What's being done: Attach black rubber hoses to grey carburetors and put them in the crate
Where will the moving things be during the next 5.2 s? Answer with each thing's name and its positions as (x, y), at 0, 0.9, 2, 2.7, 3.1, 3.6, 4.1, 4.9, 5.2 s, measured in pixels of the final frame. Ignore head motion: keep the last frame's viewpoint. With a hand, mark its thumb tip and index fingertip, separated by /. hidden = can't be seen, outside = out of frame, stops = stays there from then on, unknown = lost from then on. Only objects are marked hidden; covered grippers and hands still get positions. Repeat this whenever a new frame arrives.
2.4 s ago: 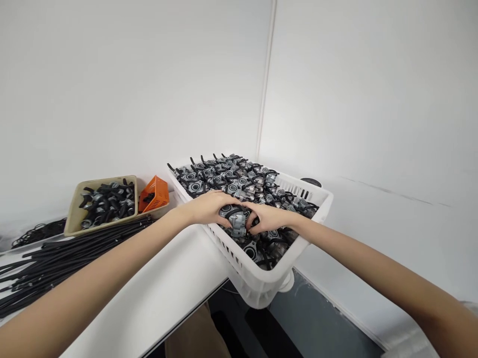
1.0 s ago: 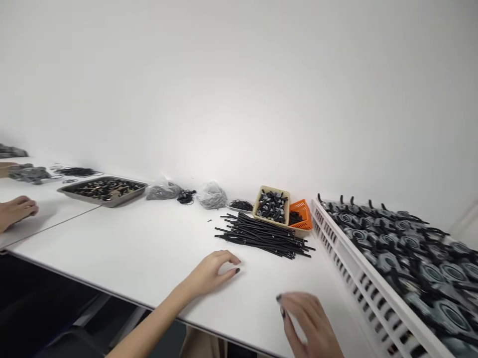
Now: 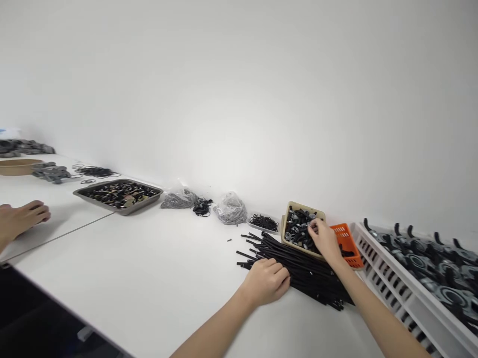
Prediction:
metal cap with black elbow: (311, 227) (295, 286) (294, 283) (297, 286) (297, 278) (295, 279) (296, 277) (292, 276) (291, 279)
left hand: (288, 277)/(285, 281) (295, 284)/(291, 268) (290, 281)/(299, 274) (298, 295)/(297, 281) (289, 276)/(286, 279) (288, 272)/(280, 285) (290, 280)/(282, 288) (287, 272)/(285, 275) (284, 272)/(280, 281)
right hand: (310, 226)/(309, 227) (298, 288)/(296, 282) (297, 287)/(295, 283) (303, 286)/(306, 286) (303, 288)/(302, 285) (304, 291)/(299, 280) (311, 288)/(302, 278) (305, 284)/(298, 277) (304, 286)/(298, 287)

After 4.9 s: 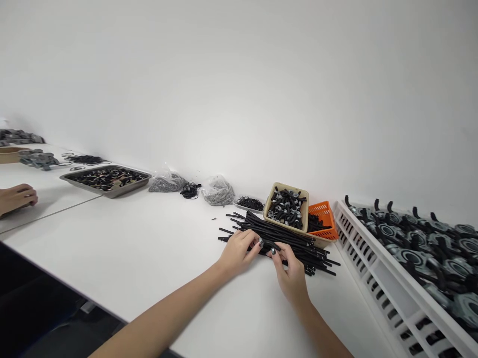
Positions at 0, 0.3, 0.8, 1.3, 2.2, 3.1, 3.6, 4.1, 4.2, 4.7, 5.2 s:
grey carburetor body: hidden hidden hidden hidden (158, 222) (155, 220) (256, 283) (278, 278) (279, 277) (274, 265) (268, 262)
metal cap with black elbow: (264, 246) (264, 248) (264, 246) (270, 251) (269, 259) (277, 259) (280, 257) (292, 250) (293, 251) (287, 251) (278, 245)
left hand: (259, 242)/(259, 245) (258, 242)/(254, 250) (260, 243)/(259, 243) (265, 251)/(268, 250) (266, 261)/(267, 265) (148, 230)/(141, 236) (254, 265)/(240, 273) (287, 268)/(271, 264) (288, 273)/(272, 263) (279, 280)/(282, 252) (277, 264)/(273, 248)
right hand: (275, 251)/(271, 247) (275, 253)/(270, 255) (275, 252)/(272, 261) (275, 250)/(284, 268) (278, 251)/(283, 272) (282, 250)/(287, 268) (285, 248)/(289, 266) (302, 239)/(298, 255) (302, 239)/(298, 255) (294, 243)/(285, 255) (280, 245)/(280, 237)

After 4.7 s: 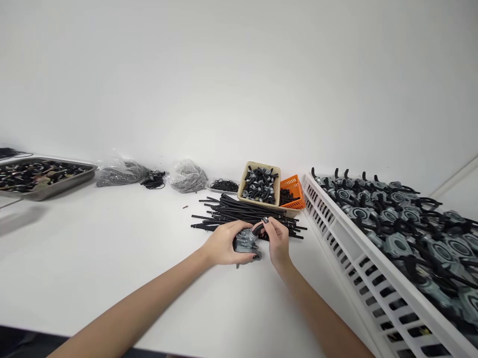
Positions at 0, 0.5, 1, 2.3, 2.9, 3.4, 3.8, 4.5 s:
metal cap with black elbow: (258, 228) (250, 223) stops
left hand: (253, 256)/(255, 230) (250, 241)/(246, 227) stops
right hand: (265, 219)/(257, 232) (251, 224)/(253, 215) (248, 225)/(246, 221) (250, 226)/(250, 224) (249, 227)/(249, 223) (249, 228)/(247, 221) stops

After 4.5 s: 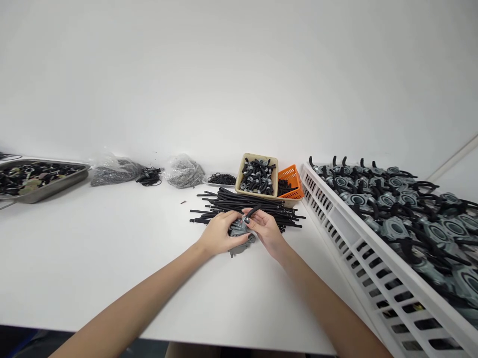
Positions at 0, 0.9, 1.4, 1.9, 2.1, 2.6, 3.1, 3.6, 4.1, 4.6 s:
right hand: (245, 220)/(244, 211) (246, 220)/(243, 215) (241, 223)/(242, 216) (251, 222)/(250, 216) (245, 223)/(241, 213) (247, 225)/(247, 212) (251, 224)/(253, 217) (251, 224)/(252, 221) (252, 220)/(244, 220) (243, 227)/(241, 220)

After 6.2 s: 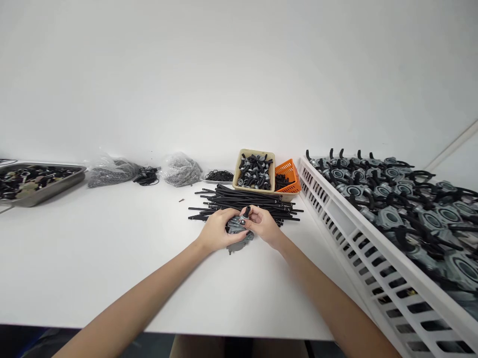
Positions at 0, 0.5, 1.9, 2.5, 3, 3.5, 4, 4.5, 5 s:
grey carburetor body: (238, 232) (237, 231) (238, 232) (206, 197) (194, 193) (189, 191) (204, 197) (218, 205) (219, 205)
metal cap with black elbow: (245, 214) (244, 213) (241, 212) (196, 173) (181, 172) (175, 170) (191, 172) (209, 178) (211, 179)
black rubber hose: hidden hidden hidden hidden (243, 221) (243, 225) (288, 200) (267, 204) (269, 206)
left hand: (244, 231)/(245, 219) (245, 232)/(244, 219) (230, 214)/(239, 199) (195, 186)/(208, 186) (182, 181)/(195, 183) (175, 180)/(188, 180) (194, 185)/(203, 185) (211, 193)/(215, 191) (214, 195)/(212, 191)
right hand: (241, 223)/(244, 218) (241, 221)/(241, 219) (244, 218)/(244, 213) (261, 206)/(261, 207) (252, 219)/(249, 222) (253, 220)/(248, 224) (262, 200)/(261, 191) (255, 205)/(256, 198) (249, 208)/(249, 207)

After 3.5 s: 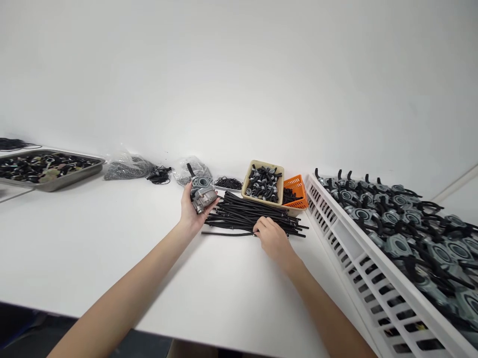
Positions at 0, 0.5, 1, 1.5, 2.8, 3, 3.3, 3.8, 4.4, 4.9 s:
grey carburetor body: (202, 195) (216, 202) (229, 212) (231, 212) (239, 222) (238, 222) (238, 225) (239, 240) (232, 214) (234, 216)
metal cap with black elbow: (192, 173) (207, 177) (224, 185) (226, 186) (238, 195) (239, 195) (244, 198) (249, 217) (238, 197) (241, 199)
black rubber hose: (249, 235) (298, 215) (278, 217) (280, 218) (253, 220) (248, 232) (240, 245) (236, 262) (242, 233) (244, 228)
left hand: (191, 182)/(203, 184) (208, 189)/(216, 190) (225, 200)/(228, 198) (228, 202)/(225, 197) (235, 211)/(235, 203) (230, 206)/(236, 204) (227, 200)/(243, 207) (235, 208)/(247, 223) (235, 207)/(228, 197) (238, 209)/(232, 200)
right hand: (259, 230)/(254, 235) (273, 212)/(272, 203) (267, 216)/(267, 209) (261, 218)/(259, 217) (245, 230)/(253, 211) (245, 230)/(251, 208) (242, 238)/(250, 206) (241, 264)/(243, 209) (245, 230)/(243, 230) (249, 229)/(248, 230)

